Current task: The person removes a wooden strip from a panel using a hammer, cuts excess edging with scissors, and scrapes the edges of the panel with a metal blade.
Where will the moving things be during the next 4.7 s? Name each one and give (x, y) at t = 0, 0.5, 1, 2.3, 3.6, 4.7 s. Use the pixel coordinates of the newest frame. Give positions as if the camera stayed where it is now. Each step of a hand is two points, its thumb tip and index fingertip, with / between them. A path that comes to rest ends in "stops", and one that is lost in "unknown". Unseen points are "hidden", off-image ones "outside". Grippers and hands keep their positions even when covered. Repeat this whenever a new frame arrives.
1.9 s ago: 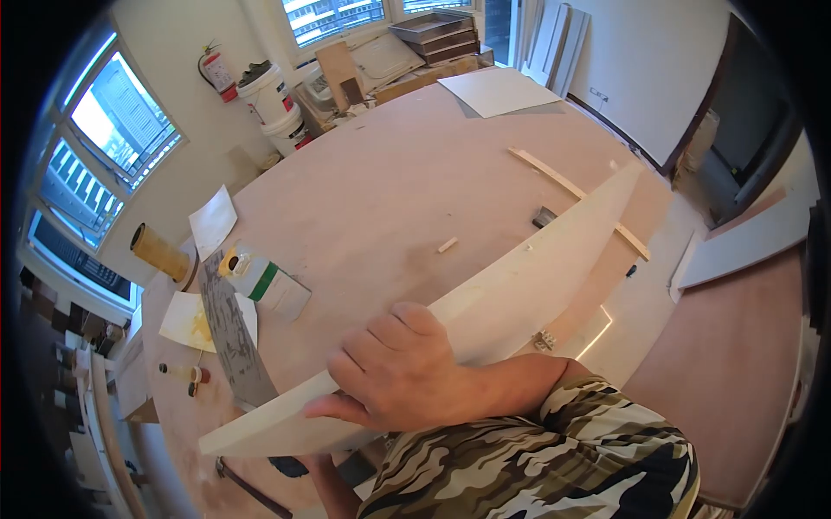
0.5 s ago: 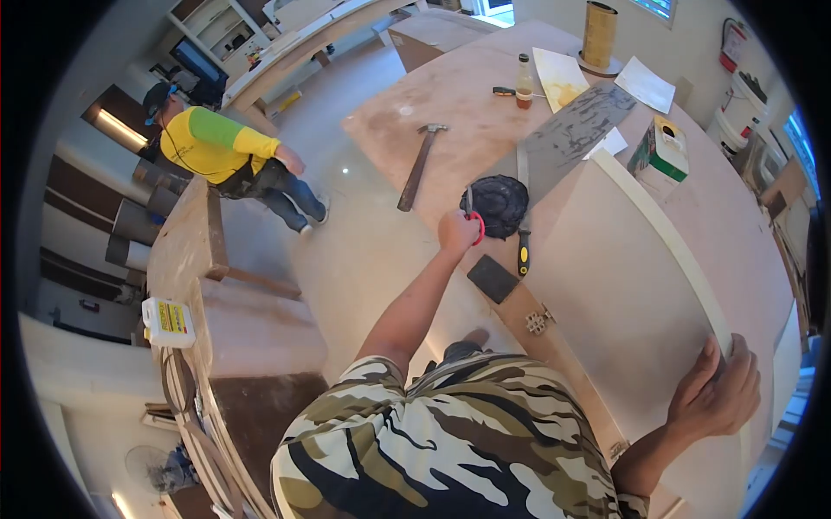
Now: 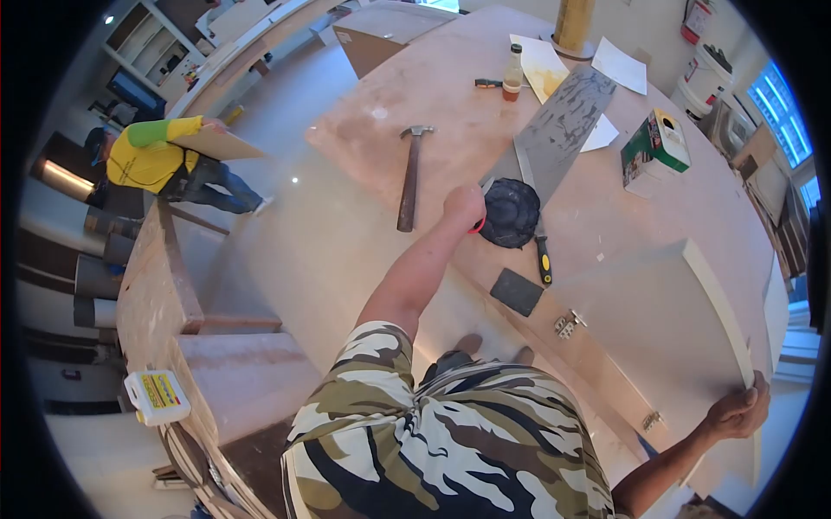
wooden cabinet door panel: (662, 337) (670, 344) (677, 410) (668, 487) (726, 389) (703, 362)
left hand: (476, 206)/(472, 204) (600, 281)/(615, 227) (591, 335)/(605, 299) outside (729, 274)/(718, 277) (493, 256)/(484, 255)
right hand: (756, 393)/(758, 370) (756, 406)/(751, 381) (760, 459)/(751, 441) (729, 464)/(733, 422) (745, 450)/(750, 439) (738, 438)/(757, 419)

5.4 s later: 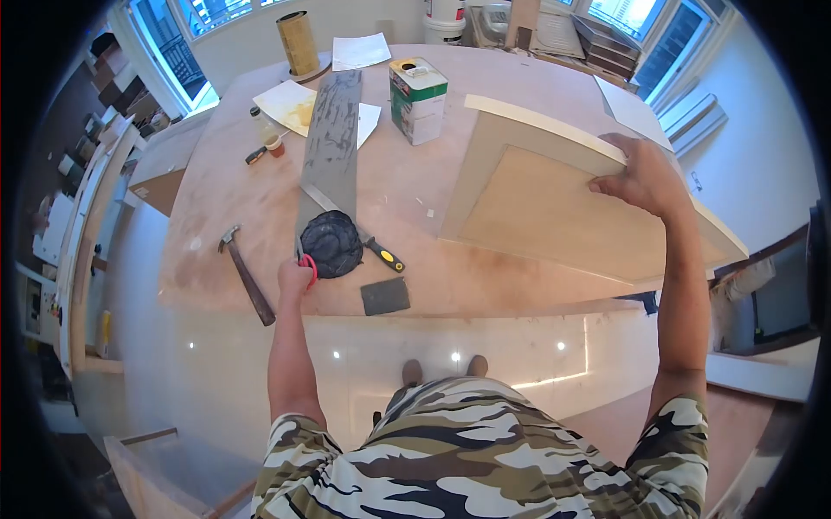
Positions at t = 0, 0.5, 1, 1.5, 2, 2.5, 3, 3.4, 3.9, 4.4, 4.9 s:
wooden cabinet door panel: (571, 201) (565, 280) (555, 338) (538, 346) (533, 340) (533, 344) (534, 342) (534, 324) stops
red-handled scissors: (305, 263) (380, 331) (421, 376) (417, 395) (417, 402) (415, 403) (386, 393) (422, 385) (415, 381) (424, 393) (420, 390)
left hand: (310, 271)/(307, 266) (398, 351)/(390, 317) (429, 401)/(413, 343) (426, 422)/(410, 371) (426, 428)/(411, 379) (418, 426)/(412, 386) (401, 414)/(389, 379) (428, 408)/(406, 362) (418, 409)/(401, 360) (421, 416)/(412, 370) (415, 412)/(415, 372)
right hand: (601, 188)/(605, 148) (594, 289)/(615, 273) (574, 351)/(587, 352) (573, 376)/(574, 374) (561, 380)/(567, 369) (566, 383)/(566, 377) (569, 375)/(573, 368) (574, 352)/(587, 342) (572, 352)/(586, 340) (567, 357)/(582, 344) (567, 358)/(582, 346)

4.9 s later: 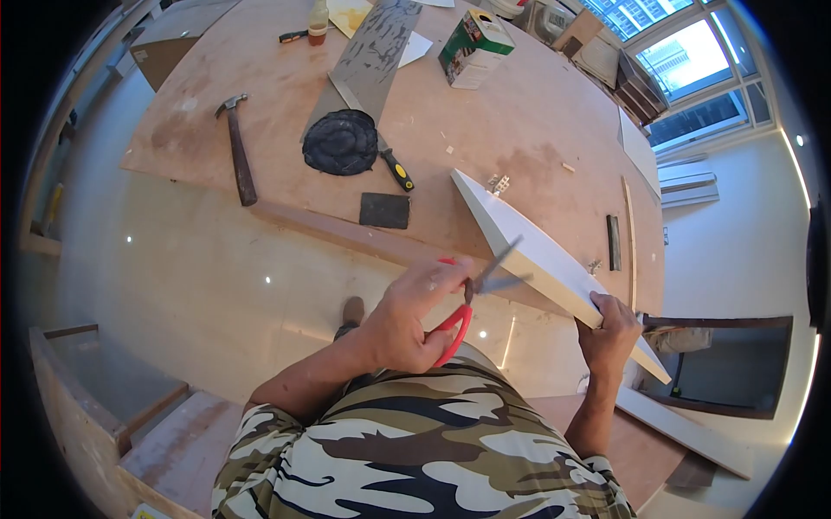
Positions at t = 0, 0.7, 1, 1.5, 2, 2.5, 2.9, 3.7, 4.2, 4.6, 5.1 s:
wooden cabinet door panel: (552, 266) (558, 262) (581, 225) (600, 186) (606, 186) (614, 189) (613, 190) (619, 191) (613, 185) stops
red-handled scissors: (467, 292) (305, 158) (263, 168) (278, 161) stops
claw hammer with wooden handle: (238, 148) (238, 148) (238, 148) (241, 138) (286, 80) (456, 23) (625, 29) (613, 35) (527, 86) (531, 88) (536, 75)
left hand: (442, 322)/(474, 268) (303, 154)/(294, 159) (302, 146)/(297, 147) (241, 157)/(233, 160) (289, 96)/(284, 83) (584, 15)/outside (606, 33)/(595, 8) (594, 36)/(602, 18) (536, 67)/(531, 51) (542, 72)/(536, 55) (535, 69)/(532, 47)
right hand: (578, 308)/(597, 299) (587, 300)/(605, 293) (616, 253)/(635, 242) (635, 203)/(648, 185) (639, 167)/(644, 146) (637, 161)/(643, 138) (633, 158)/(638, 138) (636, 162)/(642, 141) (635, 167)/(639, 150) (635, 169)/(640, 151) (635, 158)/(638, 133)

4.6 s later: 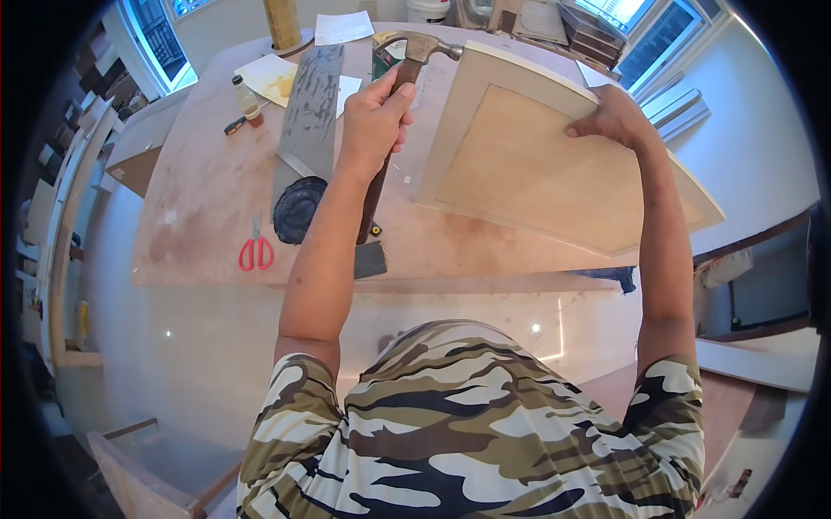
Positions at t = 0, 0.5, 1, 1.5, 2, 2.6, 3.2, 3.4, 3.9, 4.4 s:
wooden cabinet door panel: (556, 162) (555, 162) (533, 166) (526, 162) (527, 163) (523, 160) (525, 169) (508, 179) (507, 159) (480, 169)
claw hammer with wooden handle: (392, 119) (392, 103) (382, 120) (378, 113) (377, 115) (371, 114) (371, 124) (327, 186) (215, 234) (218, 261)
left hand: (414, 87)/(409, 69) (408, 87)/(402, 63) (411, 107)/(403, 78) (414, 106)/(406, 81) (410, 110)/(404, 87) (404, 111)/(398, 81) (406, 119)/(400, 92) (344, 149)/(350, 151) (216, 231)/(215, 235) (262, 251)/(255, 251)
right hand: (576, 132)/(579, 109) (568, 123)/(566, 90) (468, 66)/(477, 57) (469, 73)/(476, 60) (472, 76)/(477, 60) (471, 89)/(470, 50) (461, 87)/(457, 51) (458, 80)/(458, 73) (460, 91)/(461, 85) (456, 91)/(454, 85)

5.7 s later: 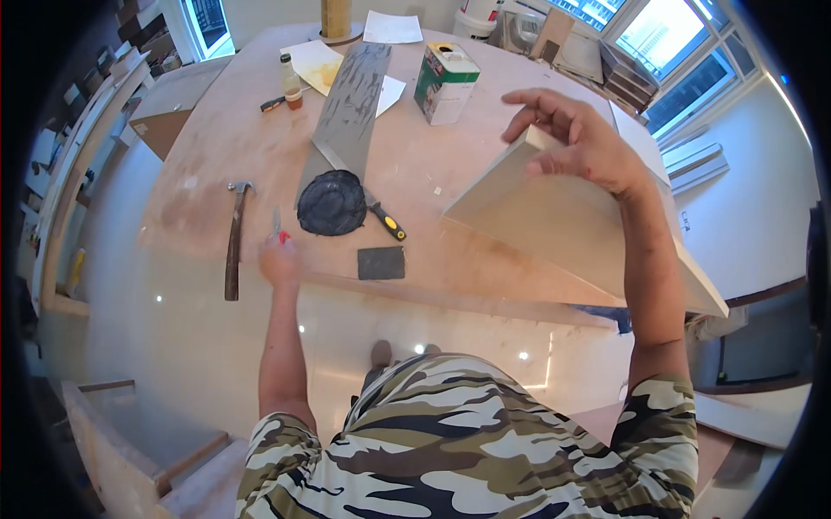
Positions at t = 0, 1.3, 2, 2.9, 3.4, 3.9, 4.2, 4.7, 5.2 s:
wooden cabinet door panel: (584, 227) (580, 202) (583, 203) (611, 225) (614, 228) (611, 232) (611, 235) (613, 240) (547, 280)
metal file with black and yellow handle: (364, 192) (377, 195) (427, 181) (492, 223) (487, 217) (492, 203) (486, 208) (445, 188) (312, 243)
left hand: (289, 238)/(280, 241) (382, 220)/(394, 193) (436, 224)/(437, 165) (479, 257)/(479, 178) (475, 243)/(478, 170) (490, 216)/(492, 148) (491, 225)/(491, 150) (448, 213)/(456, 139) (316, 249)/(304, 218)
right hand: (529, 167)/(506, 109) (528, 88)/(548, 104) (524, 85)/(545, 88) (525, 126)/(560, 133) (528, 121)/(559, 125) (512, 133)/(547, 144) (516, 135)/(549, 142) (517, 153)/(554, 138) (592, 320)/(597, 287)

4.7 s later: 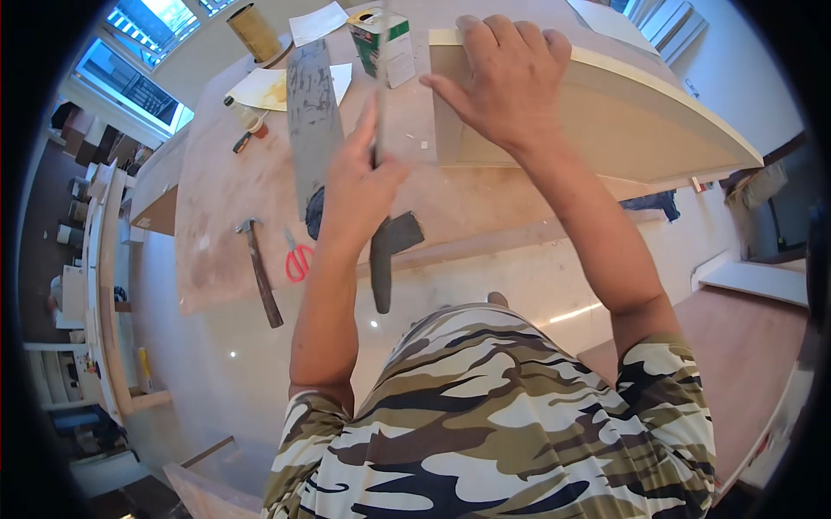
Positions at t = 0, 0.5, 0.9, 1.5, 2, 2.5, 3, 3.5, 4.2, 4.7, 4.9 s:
wooden cabinet door panel: (591, 117) (546, 188) (545, 232) (626, 195) (656, 148) (575, 114) (562, 90) (538, 142) stops
metal file with black and yellow handle: (380, 143) (325, 245) (324, 225) stops
left hand: (402, 164)/(378, 93) (331, 248)/(309, 225) (379, 239)/(355, 224) (433, 186)/(395, 159) (404, 150)/(380, 142) (410, 123)/(424, 123) (427, 90)/(432, 105) (426, 156)/(420, 173) (438, 173)/(438, 187) (444, 227)/(450, 221) (472, 235)/(469, 230)
right hand: (440, 74)/(467, 40) (611, 215)/(601, 177) (605, 278)/(590, 250) (600, 169)/(609, 142) (594, 87)/(611, 73) (707, 150)/(732, 162) (669, 104)/(661, 123) (624, 118)/(631, 140) (639, 146)/(631, 159) (661, 183)/(643, 180) (657, 179)/(641, 179)

